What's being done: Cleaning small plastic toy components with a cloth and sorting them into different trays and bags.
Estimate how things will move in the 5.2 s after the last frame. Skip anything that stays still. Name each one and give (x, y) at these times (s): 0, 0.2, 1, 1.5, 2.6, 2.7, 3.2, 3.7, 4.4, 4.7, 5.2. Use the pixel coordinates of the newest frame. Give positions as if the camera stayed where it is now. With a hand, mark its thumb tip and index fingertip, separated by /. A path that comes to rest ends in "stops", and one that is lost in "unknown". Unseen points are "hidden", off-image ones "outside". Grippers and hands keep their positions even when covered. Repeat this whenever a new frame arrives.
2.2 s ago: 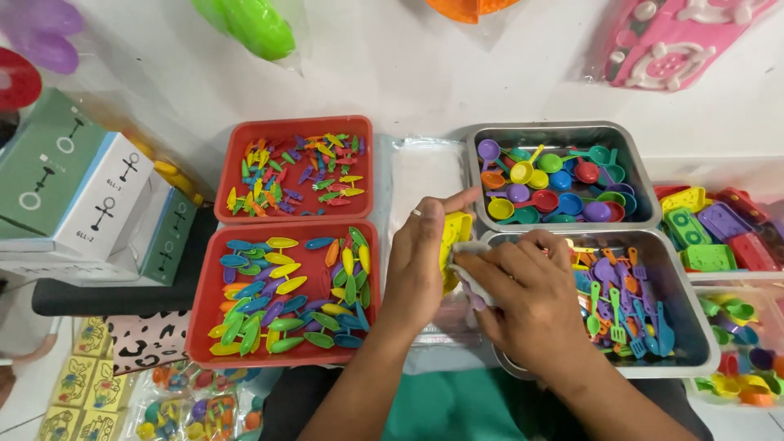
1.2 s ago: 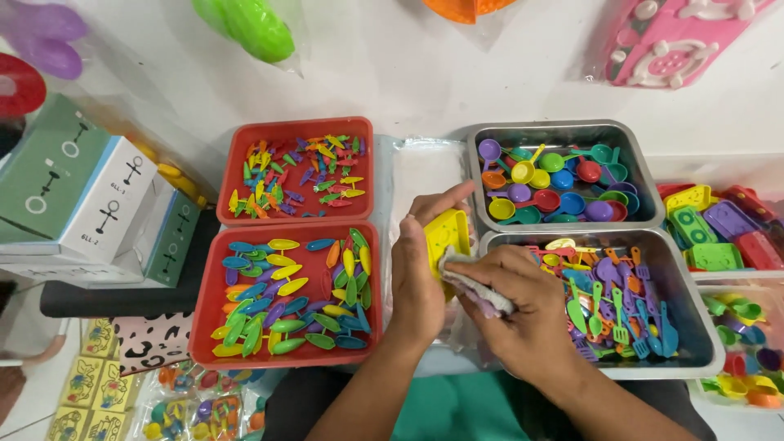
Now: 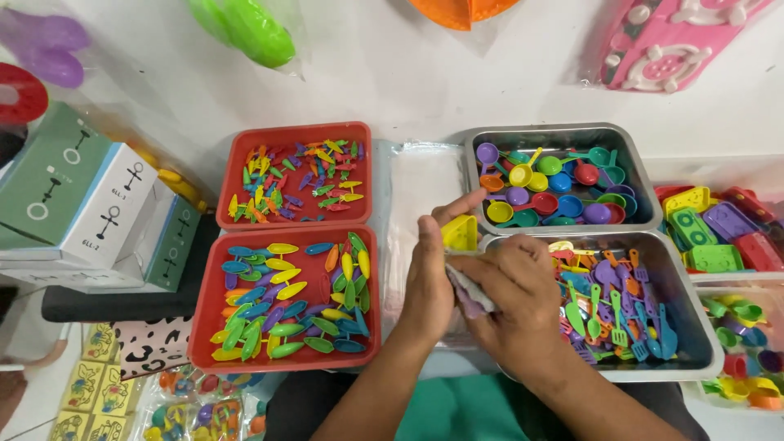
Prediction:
yellow toy stove: (458, 236) (453, 236) (431, 240) (432, 250) (442, 257) (438, 253) (426, 251) (434, 257) (460, 268) stops
grey cloth with purple edge: (469, 288) (464, 289) (457, 301) (462, 285) (471, 267) (464, 288) (466, 295) (519, 262) (476, 268) (481, 269) (474, 276)
left hand: (417, 221)/(480, 195) (419, 214)/(478, 192) (380, 211)/(449, 182) (378, 212)/(457, 185) (408, 205)/(468, 202) (409, 204)/(465, 201) (370, 203)/(449, 185) (386, 203)/(460, 193) (429, 220)/(494, 216) (420, 219)/(485, 200) (426, 223)/(500, 208)
right hand: (457, 294)/(451, 262) (458, 294)/(447, 263) (456, 320)/(436, 293) (461, 301)/(448, 269) (476, 287)/(457, 251) (472, 298)/(452, 267) (468, 304)/(453, 276) (507, 281)/(500, 244) (476, 283)/(459, 255) (475, 274)/(457, 255) (473, 276)/(451, 257)

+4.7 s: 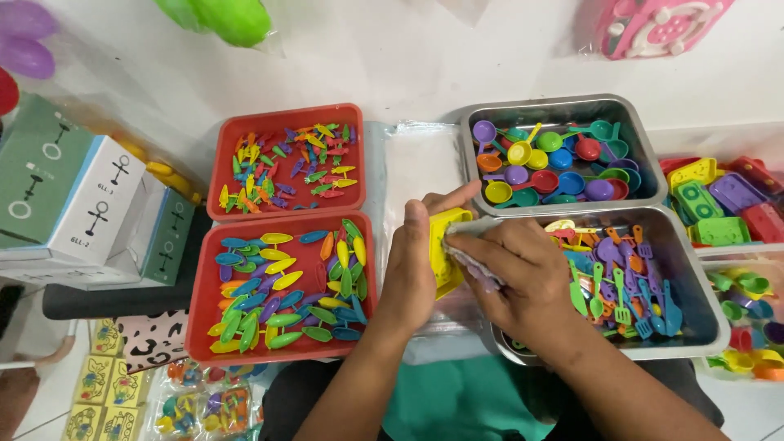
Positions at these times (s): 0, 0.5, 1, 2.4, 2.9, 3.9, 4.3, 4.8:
yellow toy stove: (446, 250) (451, 254) (440, 241) (441, 215) (446, 241) (421, 193) (418, 201) (415, 211)
grey cloth with purple edge: (474, 254) (466, 261) (472, 268) (475, 203) (472, 212) (435, 260) (475, 215) (449, 222)
left hand: (408, 204)/(477, 182) (414, 209)/(492, 189) (404, 201)/(440, 170) (420, 210)/(456, 158) (446, 216)/(468, 244) (337, 215)/(426, 157) (442, 233)/(470, 187) (378, 211)/(441, 168)
right hand: (468, 259)/(449, 240) (465, 262)/(442, 242) (460, 271)/(455, 241) (447, 275)/(463, 204) (496, 271)/(459, 201) (437, 323)/(415, 265) (475, 259)/(463, 198) (456, 281)/(432, 217)

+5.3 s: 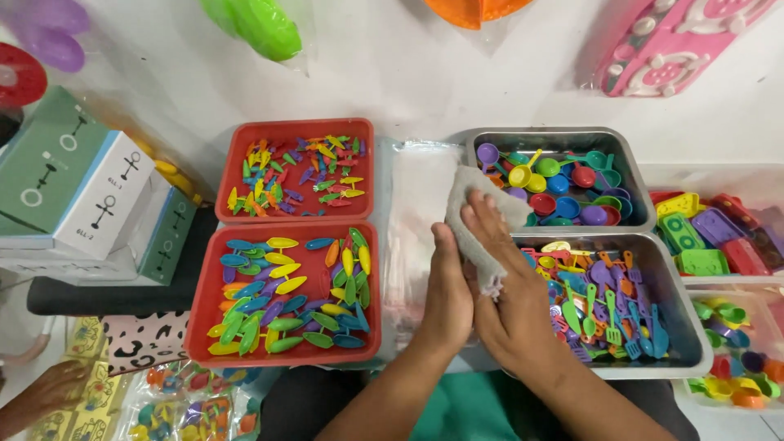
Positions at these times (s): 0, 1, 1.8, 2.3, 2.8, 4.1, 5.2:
yellow toy stove: hidden hidden (463, 294) (442, 230) (427, 184) (410, 193) (410, 193)
grey cloth with purple edge: (480, 223) (491, 250) (484, 239) (501, 231) (637, 215) (525, 246) hidden
left hand: (424, 231)/(476, 201) (453, 223)/(487, 252) (432, 219)/(482, 204) (449, 205)/(482, 184) (439, 174)/(430, 147) (535, 252)/(515, 240) unknown
right hand: (467, 279)/(455, 218) (472, 275)/(465, 227) (467, 278)/(458, 221) (487, 284)/(475, 226) (646, 231)/(632, 235) (538, 249)/(540, 219) outside

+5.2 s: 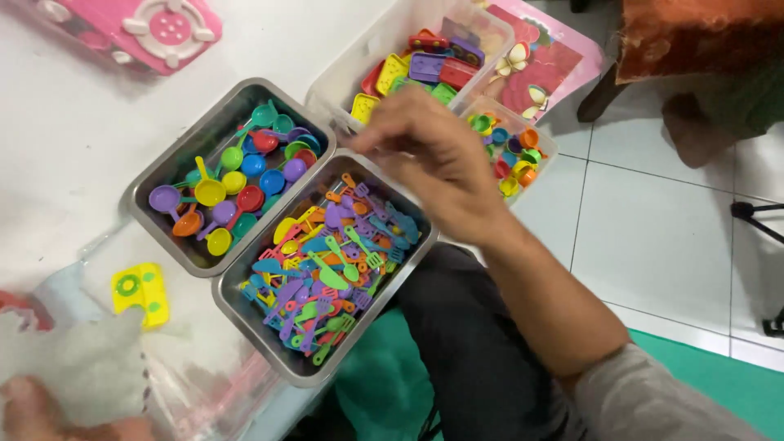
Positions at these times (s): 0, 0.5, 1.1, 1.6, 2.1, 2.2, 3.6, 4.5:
grey cloth with purple edge: hidden hidden (53, 382) (118, 349) (70, 390) (91, 379) (75, 402) (141, 357)
small orange toy cup: hidden hidden hidden (225, 304) (29, 413) (40, 394) (156, 347) (104, 389)
right hand: (382, 163)/(359, 154) (511, 164)/(505, 155) (464, 171)/(461, 163) (254, 327)/(208, 289) (51, 427)/outside (62, 412)/(5, 399) (174, 364)/(139, 331) (149, 414)/(72, 392)

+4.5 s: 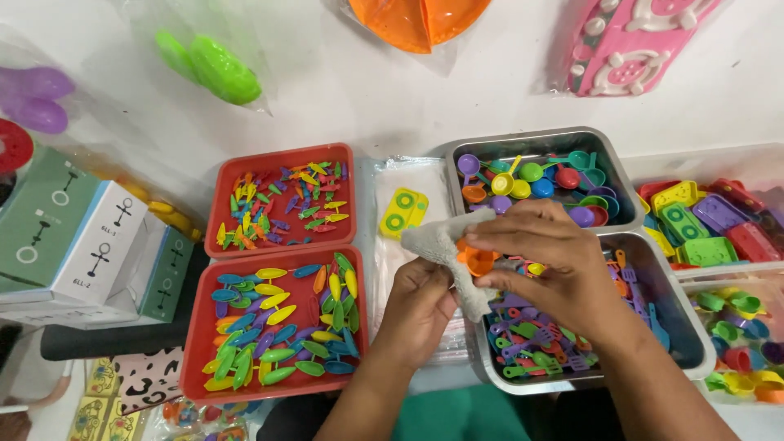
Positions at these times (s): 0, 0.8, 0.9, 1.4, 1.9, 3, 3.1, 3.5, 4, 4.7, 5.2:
grey cloth with purple edge: (451, 251) (447, 250) (446, 247) (440, 255) (442, 251) (434, 248) (437, 250) (441, 255) (431, 250) (441, 251) (450, 248)
small orange toy cup: (478, 256) (477, 255) (478, 253) (469, 262) (478, 264) (466, 247) (467, 252) (466, 250) (460, 245) (465, 248) (470, 249)
left hand: (449, 270)/(462, 249) (446, 270)/(464, 266) (449, 270)/(462, 260) (449, 269)/(452, 257) (456, 255)/(456, 243) (443, 247)/(439, 243) (445, 252)/(441, 249) (450, 252)/(445, 248) (443, 246)/(441, 246) (442, 251)/(439, 244) (444, 250)/(449, 252)
right hand: (477, 293)/(469, 243) (483, 286)/(473, 235) (485, 284)/(475, 235) (470, 294)/(464, 245) (490, 245)/(477, 251) (476, 262)/(469, 234) (465, 273)/(457, 232) (468, 254)/(464, 238) (465, 267)/(461, 238) (473, 263)/(466, 240) (473, 252)/(471, 241)

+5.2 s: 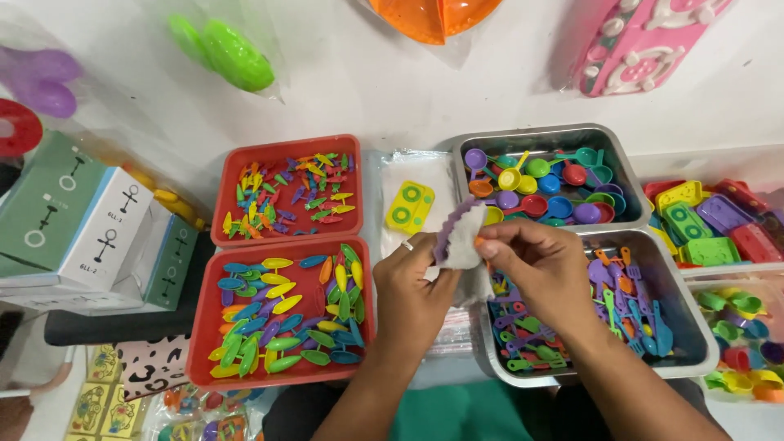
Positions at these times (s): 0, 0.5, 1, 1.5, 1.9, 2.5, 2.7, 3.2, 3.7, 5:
grey cloth with purple edge: (463, 243) (455, 238) (448, 246) (462, 236) (452, 242) (298, 228) (295, 227) (350, 221) (374, 213) (446, 230)
small orange toy cup: (481, 245) (471, 230) (467, 235) (481, 236) (467, 234) (449, 231) (432, 243) (426, 240) (426, 240) hidden
small yellow toy pan: (526, 185) (526, 185) (526, 185) (526, 185) (526, 185) (526, 185) (526, 185) (530, 183) (533, 182) (465, 231)
left hand: (456, 244)/(462, 247) (461, 257)/(461, 245) (450, 253)/(444, 243) (478, 260)/(470, 260) (438, 253)/(435, 269) (247, 220)/(288, 186) (296, 208)/(306, 198) (341, 214)/(344, 204) (362, 216)/(367, 208) (429, 239)/(449, 257)
right hand: (484, 248)/(482, 237) (479, 242)/(481, 223) (474, 251)/(471, 231) (487, 246)/(486, 231) (467, 248)/(462, 248) (463, 225)/(454, 215) (435, 233)/(435, 232) (533, 204)/(530, 190) (518, 191)/(528, 175) (484, 243)/(482, 231)

